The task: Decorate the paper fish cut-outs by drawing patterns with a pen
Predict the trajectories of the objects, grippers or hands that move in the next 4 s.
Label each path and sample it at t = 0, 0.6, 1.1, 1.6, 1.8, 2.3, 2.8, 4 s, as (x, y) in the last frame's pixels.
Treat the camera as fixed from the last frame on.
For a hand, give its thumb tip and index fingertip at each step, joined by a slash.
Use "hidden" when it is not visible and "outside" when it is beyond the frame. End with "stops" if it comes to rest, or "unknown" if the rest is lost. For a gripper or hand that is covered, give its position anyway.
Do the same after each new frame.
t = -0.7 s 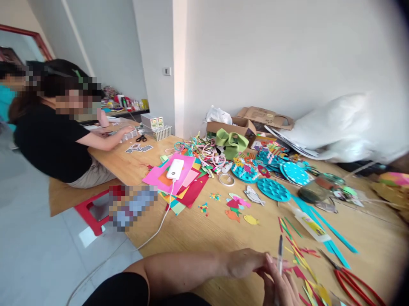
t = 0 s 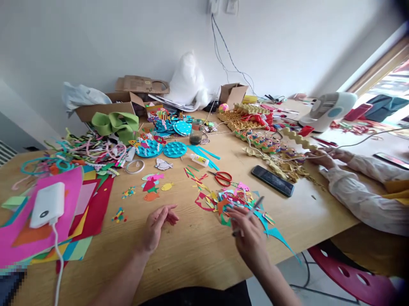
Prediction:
pen with clear barrel: (250, 214) (222, 199) (230, 204) (236, 206) (250, 204) (246, 182) (228, 165) (266, 181)
pile of colorful paper scraps: (233, 204) (236, 203) (241, 206) (247, 206) (247, 208) (238, 213) (238, 212) (244, 209)
right hand: (233, 221)/(227, 215) (218, 209)/(207, 202) (229, 217)/(218, 209) (231, 217)/(223, 212) (239, 210)/(233, 205) (243, 193)/(236, 189) (225, 178)/(223, 177) (257, 194)/(252, 189)

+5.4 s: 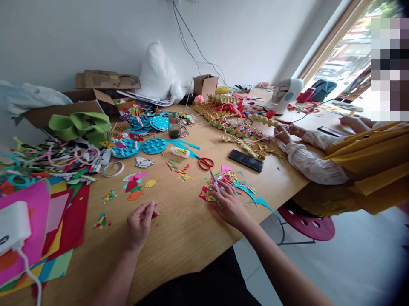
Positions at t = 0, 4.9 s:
pen with clear barrel: (215, 184) (169, 157)
pile of colorful paper scraps: (227, 188) (211, 191)
left hand: (154, 204)/(157, 207) (150, 215)/(155, 209)
right hand: (212, 202)/(208, 194) (152, 186)/(150, 169)

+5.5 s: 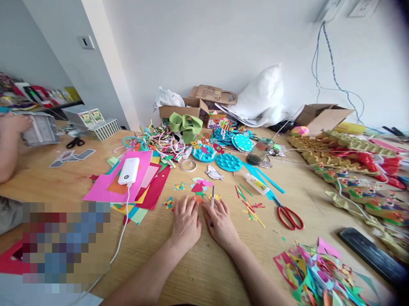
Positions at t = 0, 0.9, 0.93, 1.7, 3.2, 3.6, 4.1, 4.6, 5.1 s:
pen with clear barrel: (212, 202) (222, 200) (223, 200) (221, 202) (222, 202) (228, 206) (227, 206) (231, 204) (231, 204)
orange paper fish: (197, 200) hidden hidden hidden hidden hidden hidden (199, 219) (199, 219)
yellow paper fish: (216, 198) (214, 201) (211, 204) (210, 208) (211, 211) stops
red paper fish: (197, 188) (199, 186) (199, 186) (201, 196) (209, 200) (212, 202) (212, 206) stops
dark green paper fish: (200, 194) (202, 193) (202, 194) (202, 206) (201, 210) (198, 208) stops
left hand: (196, 216)/(200, 203) (207, 213)/(206, 200) (207, 211)/(206, 200) (202, 211)/(201, 209) (207, 223)/(209, 213) (210, 229)/(213, 217) (208, 224)/(210, 213) (206, 201)/(206, 194) (210, 194)/(210, 187)
right hand: (209, 214)/(200, 205) (213, 209)/(209, 203) (214, 209)/(210, 203) (214, 211)/(207, 204) (218, 213)/(210, 201) (223, 213)/(217, 208) (222, 212)/(215, 207) (225, 211)/(217, 205) (225, 210)/(217, 205)

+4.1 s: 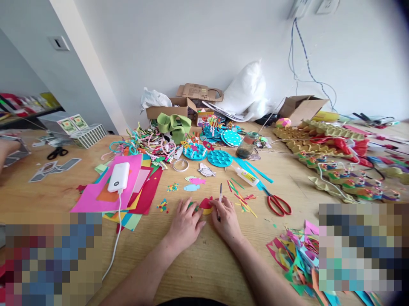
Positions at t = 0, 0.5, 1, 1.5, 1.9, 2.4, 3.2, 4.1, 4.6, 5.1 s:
pale green paper fish: (190, 178) (190, 178) (190, 178) (195, 181) (193, 183) (193, 182) (193, 182) (191, 181) (196, 192) (192, 195)
left hand: (203, 221)/(204, 211) (200, 199)/(200, 193) (203, 192)/(203, 185) (193, 184)/(193, 182) (190, 182)/(186, 180) (190, 181)/(187, 178) (192, 180)/(190, 176) (188, 177)/(186, 176) (192, 193)/(193, 186) (188, 196)/(186, 188)

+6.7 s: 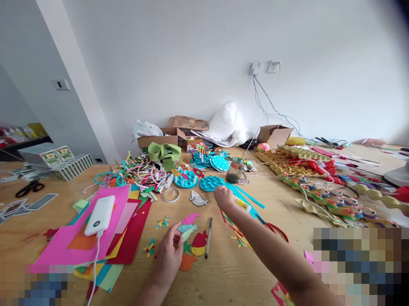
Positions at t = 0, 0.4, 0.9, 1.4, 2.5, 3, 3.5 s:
thin wooden skewer: hidden hidden (240, 188) (243, 262) (226, 249) stops
right hand: (218, 195)/(217, 193) (223, 196)/(222, 197) (252, 202)/(249, 201) (281, 279)/(285, 288) unknown

